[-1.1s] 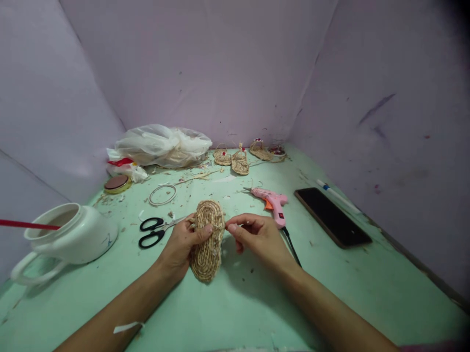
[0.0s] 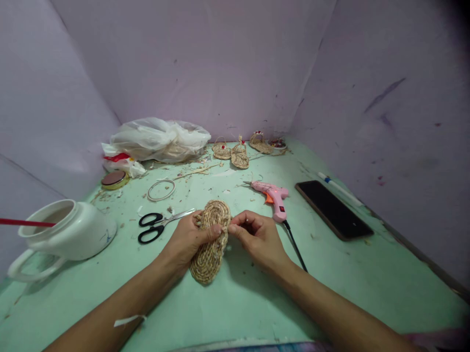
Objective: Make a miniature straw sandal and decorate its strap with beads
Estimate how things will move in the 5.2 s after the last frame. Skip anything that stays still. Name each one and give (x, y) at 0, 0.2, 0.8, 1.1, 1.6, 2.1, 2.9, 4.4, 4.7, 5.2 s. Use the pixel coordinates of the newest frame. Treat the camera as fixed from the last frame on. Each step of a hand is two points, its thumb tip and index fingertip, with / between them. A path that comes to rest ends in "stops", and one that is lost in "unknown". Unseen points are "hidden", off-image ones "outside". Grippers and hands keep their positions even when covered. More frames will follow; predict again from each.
left hand: (226, 227)/(220, 220) (227, 227)/(221, 221) (224, 228)/(218, 216) (223, 233)/(218, 216) (228, 238)/(219, 220) (227, 234)/(219, 215) (226, 239)/(220, 217) (225, 239)/(219, 218) (224, 238)/(217, 216) (228, 237)/(219, 214)
right hand: (228, 227)/(231, 232) (228, 227)/(231, 231) (225, 228)/(236, 230) (225, 230)/(231, 231) (227, 232)/(231, 234) (227, 229)/(235, 227) (231, 233)/(223, 223) (232, 232)/(224, 236) (231, 234)/(230, 233) (234, 223)/(229, 217)

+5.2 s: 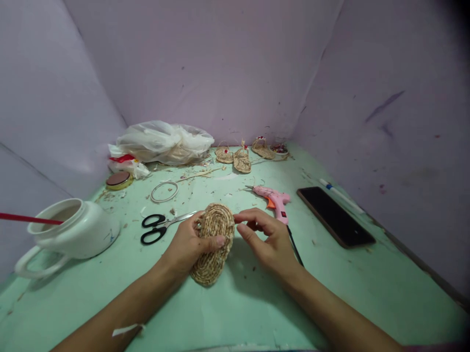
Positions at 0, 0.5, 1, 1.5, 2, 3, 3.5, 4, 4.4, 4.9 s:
woven straw sandal: (214, 244) (226, 243) (219, 235) (223, 244) (219, 236) (222, 236) (219, 233) (218, 239) (209, 235) (222, 230)
left hand: (231, 240)/(222, 218) (224, 237)/(208, 205) (215, 231)/(209, 216) (216, 238)/(223, 225) (213, 229)/(211, 215) (212, 236)/(213, 235) (207, 232)/(207, 233) (212, 237)/(214, 230) (219, 234)/(230, 240) (220, 237)/(216, 227)
right hand: (237, 227)/(232, 220) (234, 224)/(239, 207) (235, 222)/(242, 209) (234, 226)/(226, 218) (258, 201)/(254, 202) (234, 231)/(232, 218) (239, 222)/(240, 213) (239, 217)/(226, 210) (231, 237)/(224, 217) (237, 220)/(233, 203)

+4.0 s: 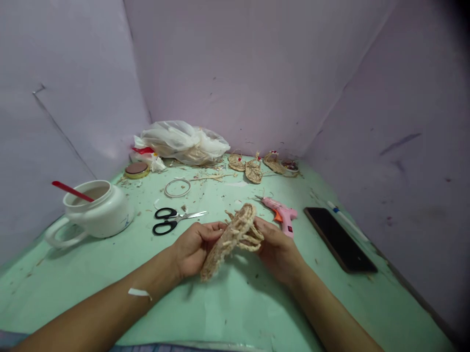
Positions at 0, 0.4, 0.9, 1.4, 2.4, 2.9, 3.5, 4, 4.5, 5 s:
woven straw sandal: (232, 240) (224, 234) (235, 231) (234, 231) (237, 230) (234, 230) (237, 230) (261, 228) (228, 205) (257, 223)
left hand: (227, 237)/(228, 230) (231, 235)/(242, 243) (234, 237)/(229, 228) (237, 239)/(231, 231) (234, 234)/(230, 229) (236, 239)/(229, 229) (238, 233)/(232, 222) (205, 206)/(198, 191) (217, 211)/(211, 214) (222, 219)/(219, 215)
right hand: (255, 222)/(242, 214) (247, 238)/(241, 220) (252, 224)/(248, 209) (249, 222)/(248, 212) (241, 232)/(235, 234) (237, 239)/(236, 249) (240, 231)/(240, 236) (252, 229)/(240, 227) (253, 225)/(246, 222) (256, 215)/(255, 202)

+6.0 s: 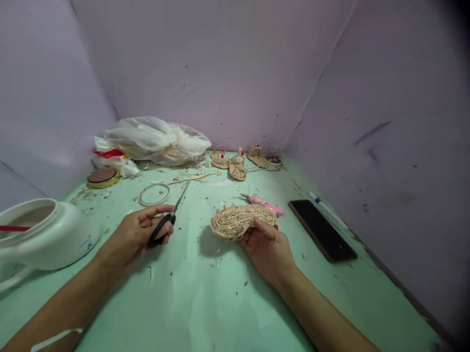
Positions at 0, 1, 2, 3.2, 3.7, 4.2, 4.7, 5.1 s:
woven straw sandal: (242, 220) (246, 210) (253, 215) (254, 216) (252, 218) (252, 219) (256, 216) (256, 213)
black-handled scissors: (172, 215) (222, 233) (225, 240) (227, 239) (227, 238) (225, 237) (226, 235) (218, 216)
left hand: (174, 221)/(176, 210) (212, 254)/(221, 222) (210, 263)/(226, 217) (206, 262)/(230, 211) (206, 262)/(229, 215) (206, 261)/(226, 212) (211, 248)/(224, 210) (212, 233)/(214, 218)
right hand: (252, 215)/(243, 210) (253, 207)/(241, 207) (258, 217)/(245, 214) (262, 218)/(248, 213) (258, 220)/(246, 216) (255, 223)/(240, 213) (262, 218)/(251, 208) (261, 212)/(257, 205)

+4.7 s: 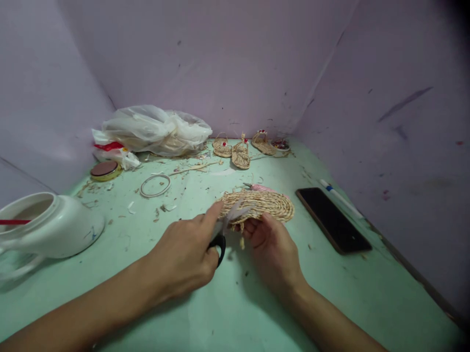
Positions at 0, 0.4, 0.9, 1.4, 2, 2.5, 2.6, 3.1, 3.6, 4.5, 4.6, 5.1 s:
black-handled scissors: (222, 227) (213, 208) (220, 231) (216, 232) (216, 231) (220, 229) (219, 229) (221, 230) (218, 227) (220, 230) (215, 222) (219, 229)
left hand: (208, 240)/(222, 201) (207, 225)/(210, 209) (201, 249)/(214, 230) (193, 248)/(209, 233) (195, 248)/(208, 236) (194, 242)/(213, 233) (193, 239)/(212, 227) (212, 248)/(214, 230) (203, 244)/(212, 229) (207, 250)/(216, 217) (205, 242)/(210, 206) (208, 250)/(215, 215)
right hand: (261, 208)/(249, 198) (261, 202)/(257, 194) (261, 200)/(254, 198) (261, 199)/(249, 197) (256, 207)/(250, 208) (263, 201)/(255, 198) (263, 201)/(254, 195) (261, 202)/(252, 194) (258, 206)/(251, 210) (261, 206)/(254, 210) (264, 204)/(257, 205) (256, 209)/(242, 213)

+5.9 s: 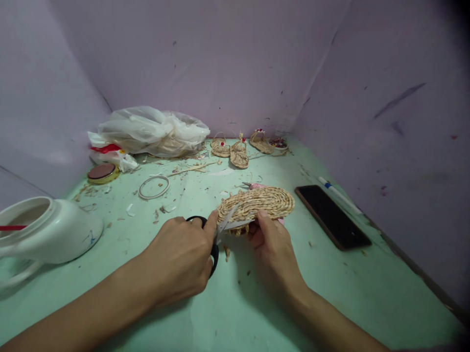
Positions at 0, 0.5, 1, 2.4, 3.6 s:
woven straw sandal: (256, 206) (257, 206) (254, 206) (253, 207) (243, 209)
black-handled scissors: (219, 230) (223, 230) (213, 226) (217, 231) (203, 200)
left hand: (205, 248)/(217, 215) (202, 249)/(227, 214) (200, 243)/(218, 207) (192, 242)/(220, 212) (222, 217)/(212, 202)
right hand: (254, 211)/(240, 213) (258, 210)/(244, 211) (260, 208)/(247, 213) (253, 211)/(241, 212) (251, 210)/(243, 194)

